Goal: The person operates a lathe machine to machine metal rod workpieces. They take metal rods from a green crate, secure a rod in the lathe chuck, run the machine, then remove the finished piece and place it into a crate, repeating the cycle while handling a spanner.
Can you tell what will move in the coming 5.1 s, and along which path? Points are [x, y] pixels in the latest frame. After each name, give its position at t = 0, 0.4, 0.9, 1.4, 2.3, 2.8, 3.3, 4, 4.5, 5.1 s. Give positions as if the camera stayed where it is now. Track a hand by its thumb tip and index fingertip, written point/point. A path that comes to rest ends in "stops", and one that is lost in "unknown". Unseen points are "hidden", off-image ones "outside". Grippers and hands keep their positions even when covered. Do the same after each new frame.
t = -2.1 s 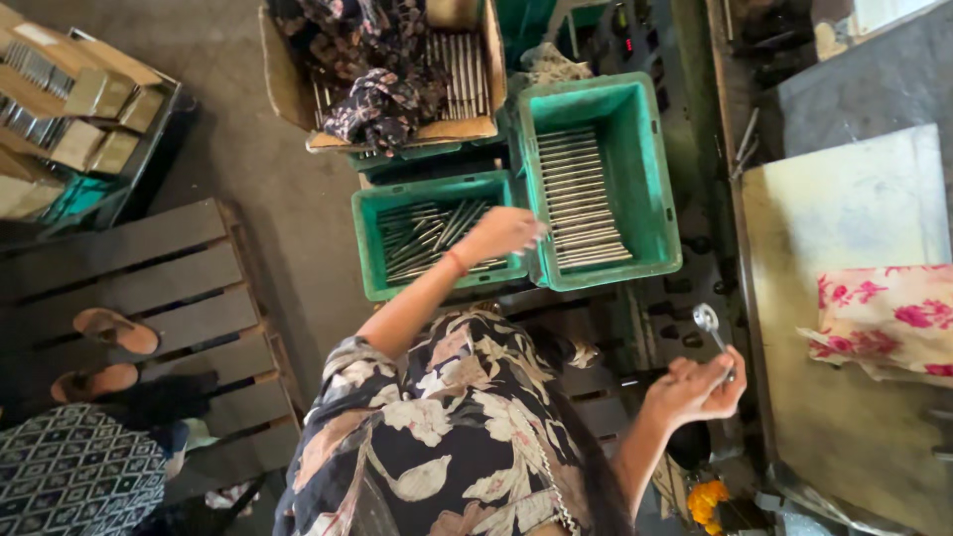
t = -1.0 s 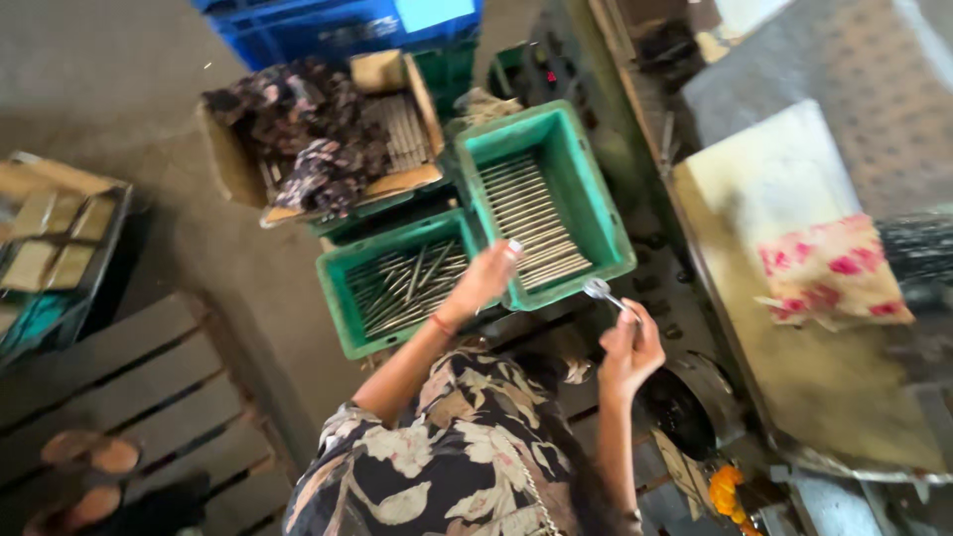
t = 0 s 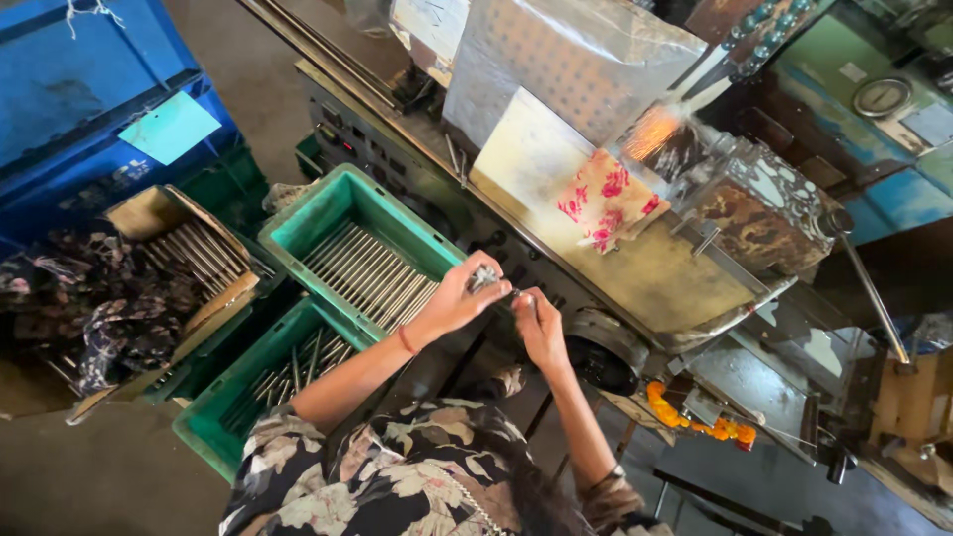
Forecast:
steel rod: [476, 286] [477, 324] [495, 317] [501, 328] [469, 350] [363, 373] [427, 309] [503, 279] [557, 251] [643, 176]
ring-headed metal lathe dog: [491, 280] [510, 285] [525, 300] [550, 299] [522, 309] [369, 322] [463, 245] [561, 208] [637, 185] [890, 127]
left hand: [508, 288]/[497, 281] [523, 287]/[514, 288] [547, 305]/[534, 296] [565, 304]/[555, 300] [521, 301]/[516, 303] [369, 307]/[365, 325] [464, 235]/[457, 242] [572, 209]/[564, 211] [651, 192]/[640, 185] [885, 143]/[882, 129]
right hand: [524, 298]/[516, 308] [536, 301]/[541, 292] [549, 323]/[554, 309] [558, 345]/[554, 348] [534, 330]/[532, 355] [616, 207]/[621, 217] [636, 191]/[629, 215] [611, 264]/[604, 274] [715, 210]/[710, 209] [822, 164]/[821, 155]

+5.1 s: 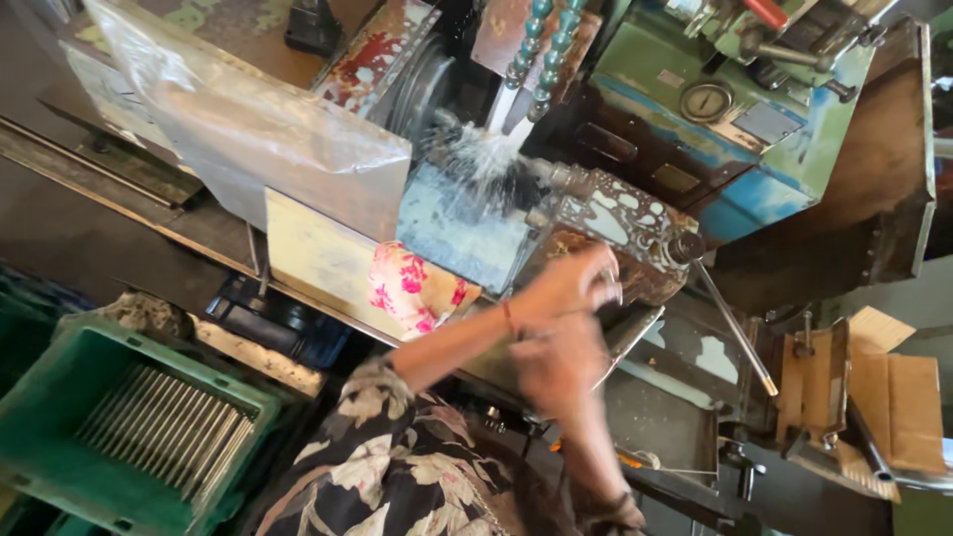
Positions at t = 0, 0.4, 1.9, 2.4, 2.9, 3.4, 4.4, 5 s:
steel rod: [450, 267] [505, 195] [499, 145] [497, 144] [502, 150] [502, 150] hidden hidden
steel rod: hidden [504, 133] [500, 134] [497, 134] [503, 151] [290, 325] outside outside
ring-headed metal lathe dog: [608, 280] hidden [480, 118] [482, 119] [453, 134] [410, 156] hidden hidden
ring-headed metal lathe dog: hidden [479, 122] [472, 121] [470, 122] [489, 108] [296, 316] outside outside
small steel spanner: [531, 321] [531, 321] [531, 321] [531, 321] [531, 321] [599, 370] [209, 469] [208, 499]
left hand: [616, 290]/[610, 270] [520, 129]/[504, 123] [513, 115]/[484, 103] [506, 109]/[486, 106] [510, 110]/[511, 125] [316, 313]/[316, 325] outside outside
right hand: [530, 348]/[520, 342] [767, 315]/[772, 338] [771, 317]/[765, 341] [757, 334]/[765, 351] [606, 429]/[589, 433] [571, 372]/[576, 370] outside outside

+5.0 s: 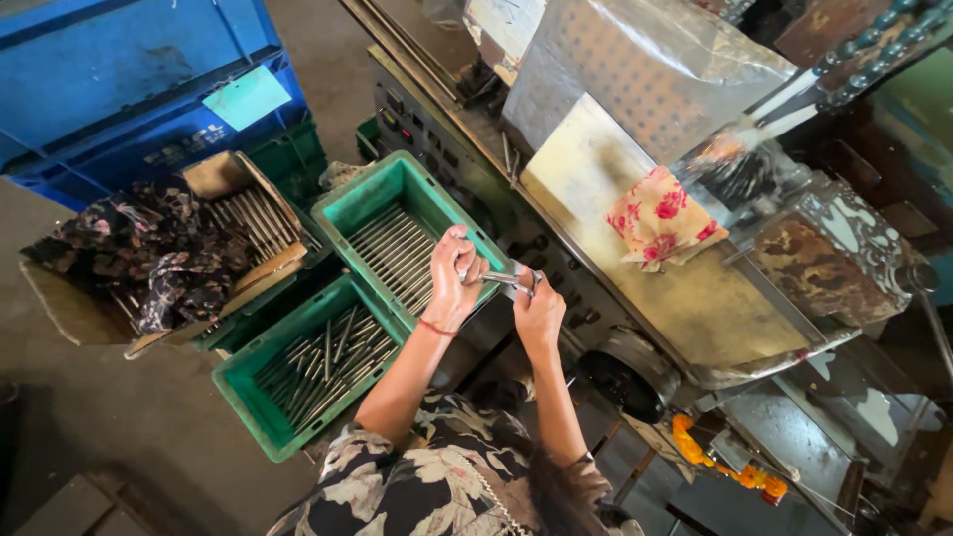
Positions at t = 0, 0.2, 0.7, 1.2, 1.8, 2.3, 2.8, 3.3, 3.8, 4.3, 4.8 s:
steel rod: [466, 274] [490, 254] [474, 276] [473, 268] [459, 282] [443, 255] [462, 240] [403, 266] hidden hidden hidden
steel rod: hidden hidden hidden hidden hidden hidden hidden hidden hidden [290, 343] [339, 327]
ring-headed metal lathe dog: [479, 274] [449, 253] [445, 240] [482, 266] [467, 281] [451, 254] [474, 226] [556, 281] [516, 295] [493, 296] [529, 305]
small steel spanner: [515, 283] [545, 291] [789, 295] [772, 284] stops
left hand: [465, 242]/[462, 238] [440, 223]/[439, 222] [451, 225]/[457, 237] [500, 257]/[485, 280] [490, 277]/[459, 284] [467, 235]/[444, 253] [477, 242]/[466, 244] [409, 253]/[410, 257] [294, 331]/[289, 327] [305, 341]/[302, 324] [316, 313]/[312, 306]
right hand: [523, 275]/[525, 279] [571, 296]/[570, 296] [785, 271]/[799, 289] [524, 269]/[515, 284] [506, 271]/[490, 275] [489, 257]/[479, 253] [500, 238]/[503, 238] [580, 297]/[579, 295] [537, 306]/[538, 305] [515, 308]/[516, 304] [546, 322]/[548, 314]

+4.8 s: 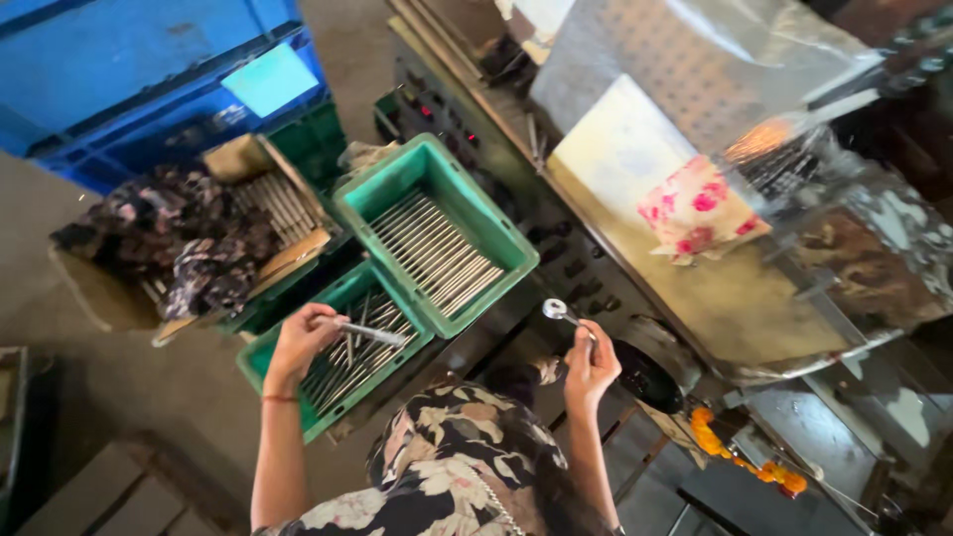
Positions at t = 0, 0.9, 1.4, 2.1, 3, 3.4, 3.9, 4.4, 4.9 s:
steel rod: hidden hidden hidden hidden hidden [909, 82] [901, 89] [895, 97] [877, 95]
steel rod: [365, 331] [572, 313] [540, 326] [596, 325] [679, 290] [800, 173] [795, 146] [805, 133] [801, 123]
ring-headed metal lathe dog: hidden hidden hidden hidden hidden [883, 67] [884, 62] [880, 74] [861, 72]
ring-headed metal lathe dog: [561, 313] [605, 328] [609, 319] [652, 349] [819, 250] [848, 186] [875, 124] [897, 75] [884, 68]
left hand: [341, 316]/[337, 309] [605, 337]/[604, 310] [620, 327]/[609, 323] [664, 357]/[659, 346] [833, 254]/[816, 254] [941, 102]/[923, 104] [920, 70]/[907, 67] [921, 77]/[893, 68] [903, 72]/[874, 60]
right hand: [580, 331]/[582, 323] [628, 341]/[609, 342] [626, 345]/[632, 341] [654, 386]/[648, 374] [794, 290]/[776, 310] outside outside outside outside

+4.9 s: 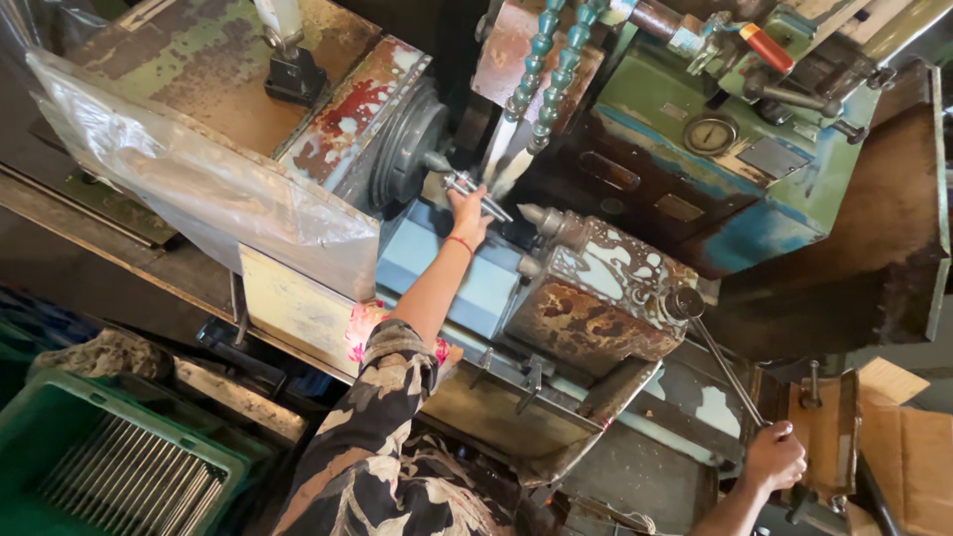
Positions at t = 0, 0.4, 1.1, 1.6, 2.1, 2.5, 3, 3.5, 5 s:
steel rod: [479, 203] [469, 193] [472, 199] [470, 200] [474, 215] [282, 367] outside outside hidden
ring-headed metal lathe dog: [454, 185] [443, 180] [446, 185] [444, 188] [448, 173] [291, 354] outside outside outside
ring-headed metal lathe dog: [465, 182] [453, 177] [456, 182] [457, 184] [419, 215] [374, 250] hidden hidden hidden
long steel tailstock lever: [730, 375] [724, 376] [724, 384] [721, 385] [725, 399] stops
left hand: [488, 177]/[465, 166] [480, 169]/[453, 158] [482, 170]/[455, 162] [481, 173]/[455, 166] [476, 175]/[470, 184] [313, 362]/[311, 372] outside outside outside
right hand: [793, 413]/[779, 428] [774, 417]/[764, 431] [749, 430]/[758, 440] [754, 432]/[756, 444] [621, 511]/[609, 522] [555, 506]/[550, 514] outside outside outside

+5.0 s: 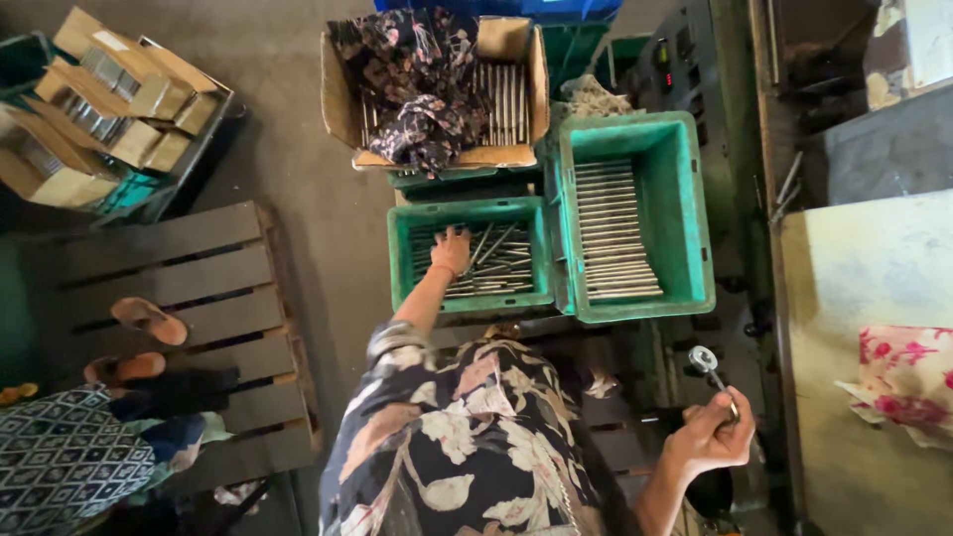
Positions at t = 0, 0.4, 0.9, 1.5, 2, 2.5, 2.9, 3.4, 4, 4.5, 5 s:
steel rod: hidden [454, 230] [585, 266] [708, 412] [690, 429] [678, 439] [732, 474] [683, 450] [672, 443] [695, 493] [677, 490]
ring-headed metal lathe dog: [707, 366] [690, 365] [685, 352] [723, 418] [733, 431] [740, 439] [748, 475] [757, 458] [742, 460] [768, 508] [749, 505]
left hand: [474, 238]/[475, 220] [469, 222]/[469, 222] [594, 281]/[589, 284] [725, 427]/[741, 405] [753, 470]/[749, 450] [759, 472]/[747, 453] [769, 529]/[762, 503] [776, 479]/[761, 467] [759, 487]/[744, 474] [778, 528]/[770, 514] [767, 521]/[754, 507]
right hand: [728, 392]/[731, 389] [706, 389]/[710, 386] [703, 385]/[708, 375] [737, 463]/[730, 443] [743, 469]/[718, 466] [738, 474]/[752, 476] [736, 514]/[747, 498] [737, 499]/[761, 506] [721, 484]/[739, 489] outside outside

